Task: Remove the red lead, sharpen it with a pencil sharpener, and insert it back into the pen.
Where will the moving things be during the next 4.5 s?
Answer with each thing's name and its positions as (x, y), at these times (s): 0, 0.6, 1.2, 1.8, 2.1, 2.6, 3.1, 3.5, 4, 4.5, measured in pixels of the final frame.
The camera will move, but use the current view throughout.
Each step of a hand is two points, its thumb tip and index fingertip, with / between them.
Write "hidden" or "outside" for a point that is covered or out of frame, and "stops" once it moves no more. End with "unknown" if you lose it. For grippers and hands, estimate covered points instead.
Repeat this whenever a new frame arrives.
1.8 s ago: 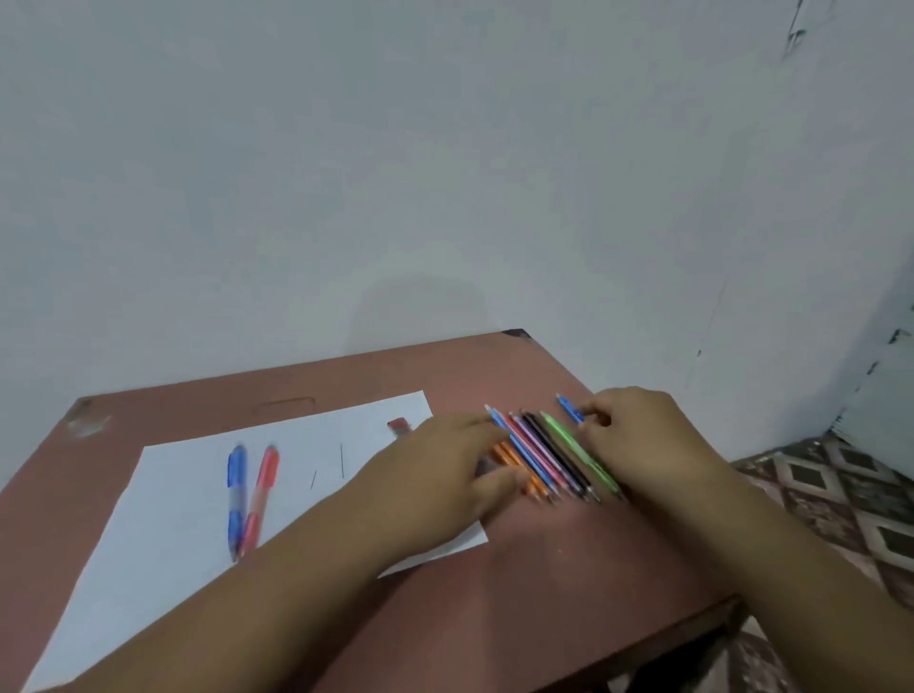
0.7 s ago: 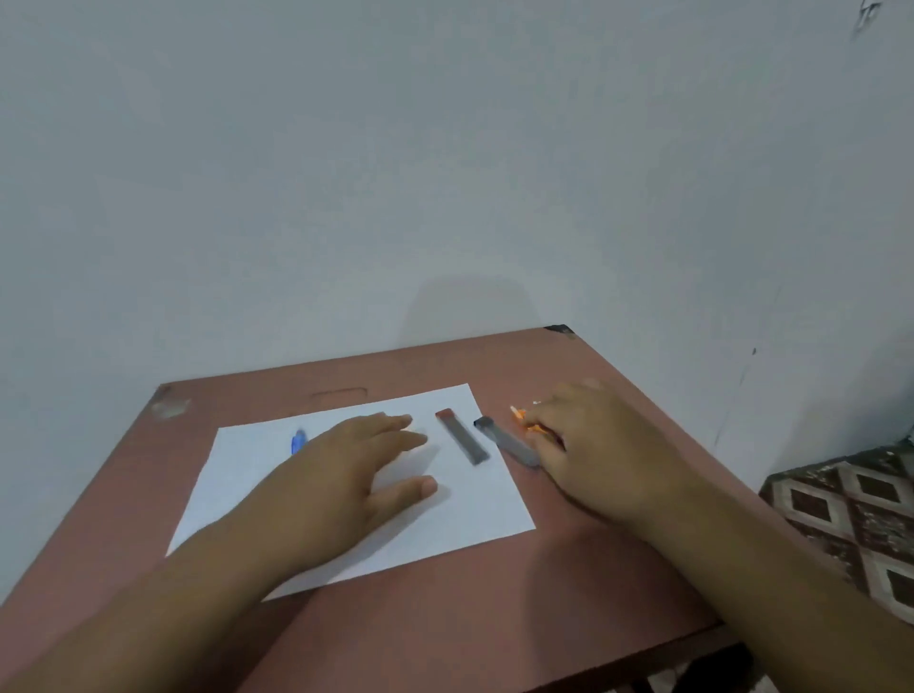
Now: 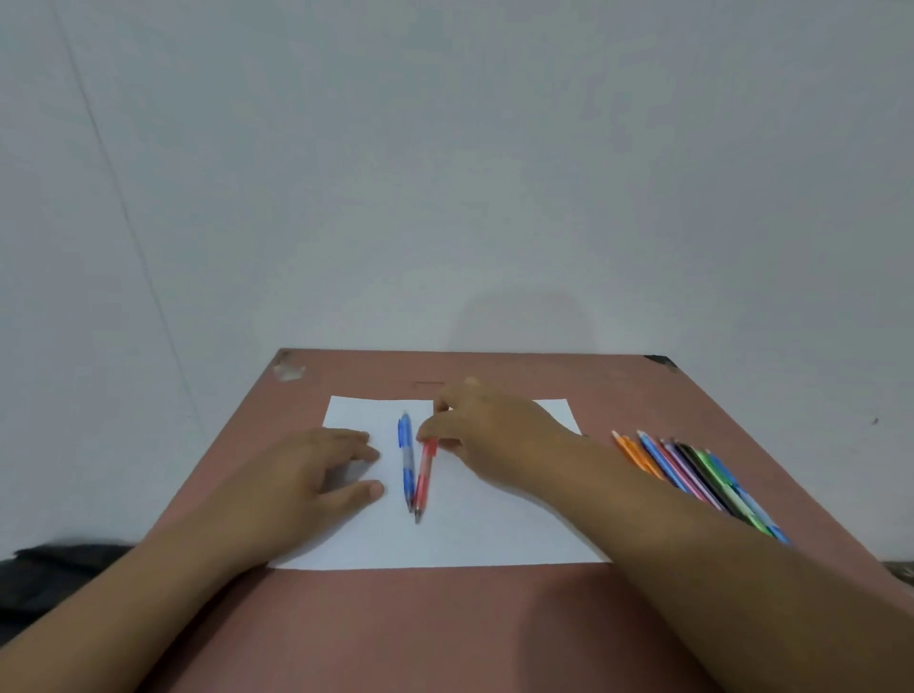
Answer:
red mechanical pencil: (424, 477) (443, 430) (421, 386) (412, 397) (411, 399) (421, 396) (423, 395) (428, 394) (466, 381) (468, 401)
clear pencil end cap: hidden hidden (469, 378) hidden hidden hidden (496, 419) stops
small white pencil eraser: hidden hidden hidden (461, 398) (462, 400) (475, 398) (505, 432) stops
left hand: (383, 481)/(382, 450) (424, 399)/(419, 418) (418, 395)/(427, 398) (405, 404)/(416, 400) (407, 405)/(416, 399) (415, 404)/(427, 397) (413, 401)/(425, 394) (417, 403)/(429, 393) (416, 391)/(429, 378) (415, 405)/(423, 410)
right hand: (435, 433)/(422, 438) (512, 399)/(466, 404) (481, 378)/(473, 379) (509, 407)/(490, 406) (504, 413)/(489, 410) (482, 399)/(481, 404) (515, 427)/(527, 435) (496, 402)/(489, 382) (518, 375)/(506, 379) (519, 400)/(509, 407)

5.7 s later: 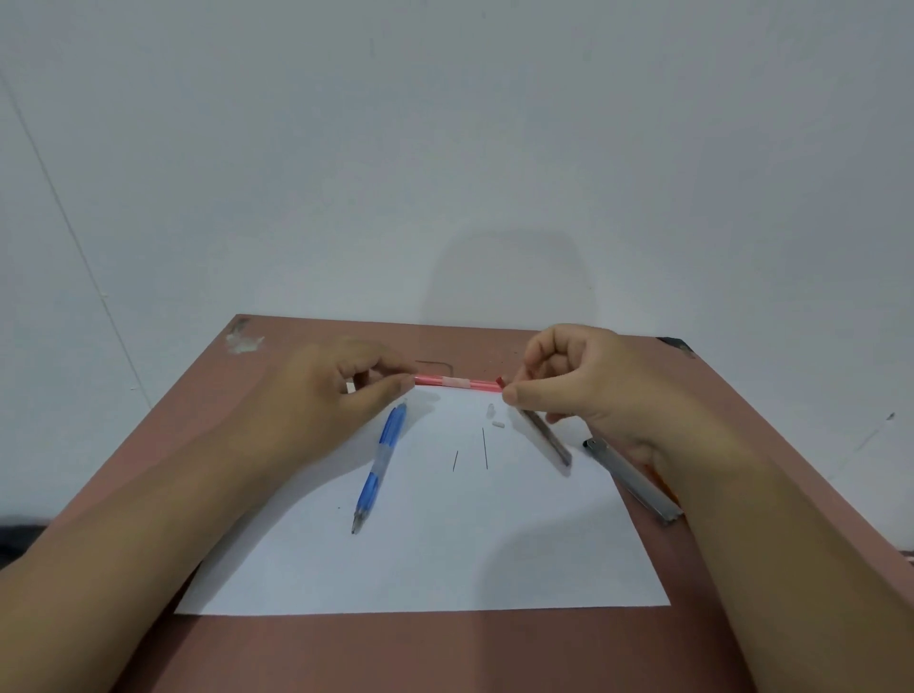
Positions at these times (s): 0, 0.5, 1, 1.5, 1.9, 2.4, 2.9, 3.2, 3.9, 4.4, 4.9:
lead refill case with red cap: (536, 423) (467, 413) (445, 382) (429, 381) (472, 358) (464, 367) (459, 359) (457, 363) (452, 361) (450, 371) (449, 374)
left hand: (406, 378)/(421, 372) (449, 396)/(460, 371) (409, 357)/(441, 349) (393, 343)/(425, 355) (387, 326)/(434, 340) (433, 373)/(454, 386) (430, 374)/(448, 386) (425, 365)/(449, 384) (364, 302)/(450, 384) (366, 300)/(453, 386) (369, 303)/(455, 391)
right hand: (503, 401)/(522, 373) (446, 415)/(477, 391) (452, 407)/(426, 368) (447, 413)/(427, 380) (472, 388)/(464, 356) (497, 380)/(454, 362) (487, 370)/(443, 316) (498, 371)/(446, 337) (497, 368)/(446, 312) (493, 372)/(445, 326) (495, 373)/(442, 329)

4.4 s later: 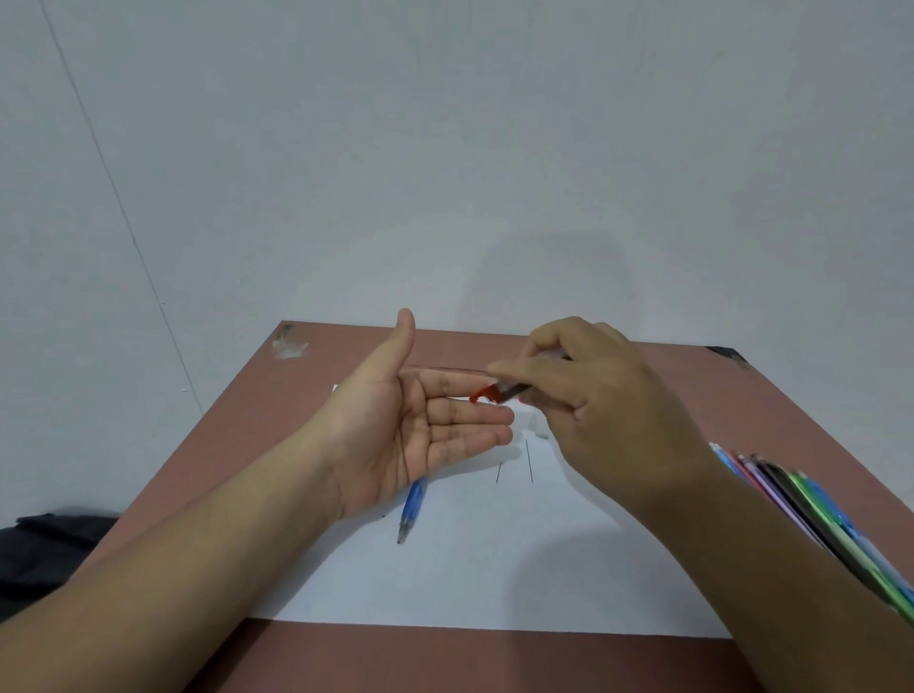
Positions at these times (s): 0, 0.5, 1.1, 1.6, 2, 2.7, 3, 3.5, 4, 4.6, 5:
lead refill case with red cap: (513, 386) (513, 388) (523, 374) (536, 359) (543, 356) (557, 348) (548, 367) (559, 374) (600, 427) hidden hidden
thin pencil lead: hidden hidden hidden (481, 370) (485, 365) (453, 327) (451, 338) (447, 345) (447, 352) (477, 368) (497, 376)
left hand: (412, 309)/(497, 396) (414, 311)/(499, 401) (412, 307)/(492, 385) (461, 372)/(464, 378) (449, 351)/(452, 378) (401, 321)/(413, 348) (406, 330)/(415, 347) (405, 337)/(414, 346) (414, 344)/(423, 357) (449, 365)/(462, 377) (485, 374)/(484, 363)
right hand: (538, 382)/(491, 335) (540, 383)/(488, 338) (529, 383)/(499, 351) (542, 372)/(518, 334) (542, 371)/(520, 334) (546, 357)/(544, 336) (531, 353)/(546, 333) (550, 365)/(564, 318) (588, 406)/(588, 378) (510, 401)/(500, 373) (518, 378)/(508, 377)

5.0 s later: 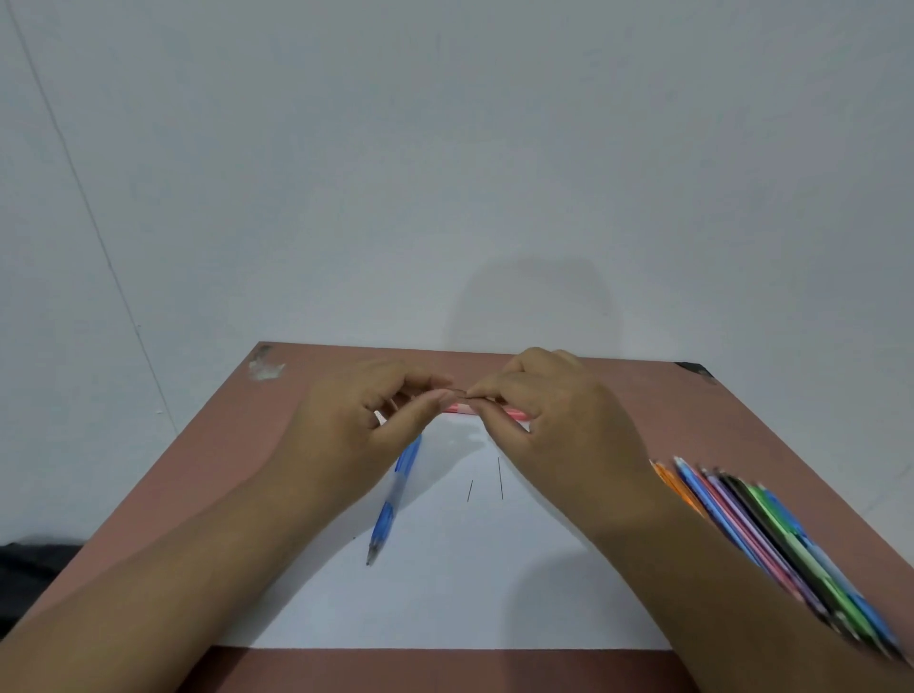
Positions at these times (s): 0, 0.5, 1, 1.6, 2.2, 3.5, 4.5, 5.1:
red mechanical pencil: (468, 410) (480, 411) (473, 386) (435, 379) stops
thin pencil lead: (466, 396) (530, 352) (543, 346) (530, 342) (522, 350) (478, 372) hidden hidden
left hand: (453, 395)/(453, 383) (465, 411)/(476, 398) (475, 393)/(465, 390) (446, 377)/(447, 369) (447, 383)/(458, 367) (449, 381)/(463, 362) (444, 383)/(455, 363) (438, 388)/(441, 381)
right hand: (487, 397)/(477, 396) (539, 362)/(530, 365) (545, 357)/(536, 360) (522, 356)/(517, 349) (515, 356)/(511, 352) (502, 374)/(491, 364) (517, 368)/(507, 341) (518, 441)/(529, 465)

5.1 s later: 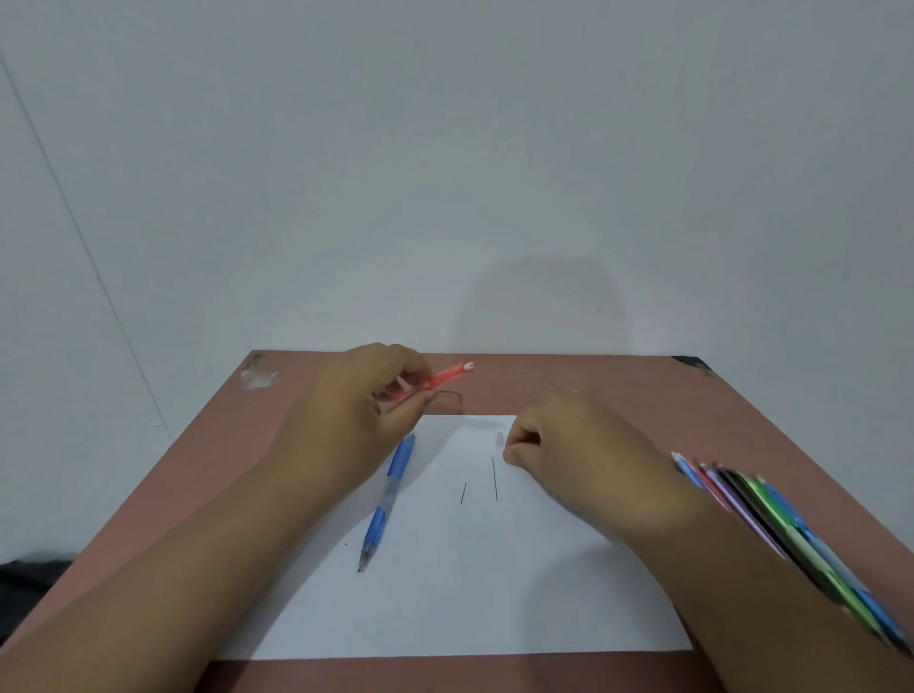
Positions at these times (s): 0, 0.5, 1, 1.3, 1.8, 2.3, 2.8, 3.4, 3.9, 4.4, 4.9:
red mechanical pencil: (426, 386) (422, 387) (430, 376) (439, 379) (448, 388) (443, 390) (442, 391) (442, 393) (451, 392) (428, 397) (438, 399)
clear pencil end cap: (498, 440) (498, 440) (498, 440) (498, 440) (498, 440) (498, 440) (498, 440) (498, 440) (498, 440) (501, 437) (489, 384)
small white pencil eraser: (507, 454) (495, 385) (491, 369) (498, 358) (497, 365) (498, 357) (484, 371) (491, 373) (498, 359) (478, 382) (485, 386)
left hand: (428, 390)/(431, 383) (424, 392)/(426, 384) (429, 388)/(440, 372) (428, 390)/(449, 365) (447, 397)/(456, 382) (440, 398)/(459, 374) (440, 399)/(463, 376) (436, 397)/(454, 384) (436, 396)/(464, 379) (414, 396)/(427, 401) (424, 400)/(438, 397)
right hand: (512, 442)/(523, 465) (506, 385)/(497, 372) (495, 372)/(493, 362) (504, 363)/(492, 330) (502, 369)/(489, 337) (504, 365)/(502, 350) (493, 374)/(495, 361) (505, 374)/(492, 363) (512, 365)/(502, 333) (517, 436)/(502, 441) (505, 384)/(493, 374)

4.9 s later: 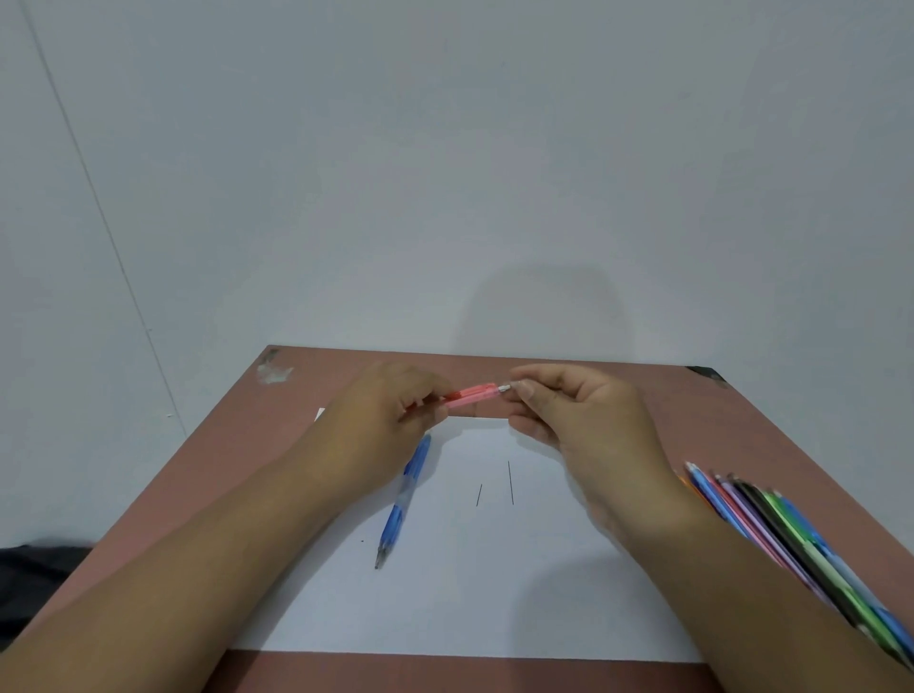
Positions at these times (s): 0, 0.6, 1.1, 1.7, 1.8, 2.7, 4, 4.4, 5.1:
red mechanical pencil: (454, 400) (459, 395) (504, 392) (600, 393) (604, 394) (612, 399) (619, 402) stops
clear pencil end cap: (507, 387) (518, 377) (561, 345) (663, 328) (668, 331) (682, 344) (685, 336) (686, 341) (692, 339)
left hand: (440, 401)/(455, 398) (453, 399)/(468, 393) (489, 411)/(502, 381) (503, 408)/(520, 445) (514, 412)/(529, 453) (511, 421)/(548, 448) (517, 444)/(558, 456) stops
right hand: (523, 388)/(512, 378) (529, 382)/(516, 370) (539, 356)/(516, 362) (655, 316)/(627, 366) (660, 323)/(635, 370) (674, 334)/(659, 377) (677, 328)/(667, 378) (679, 332)/(672, 381) (684, 331)/(675, 379)

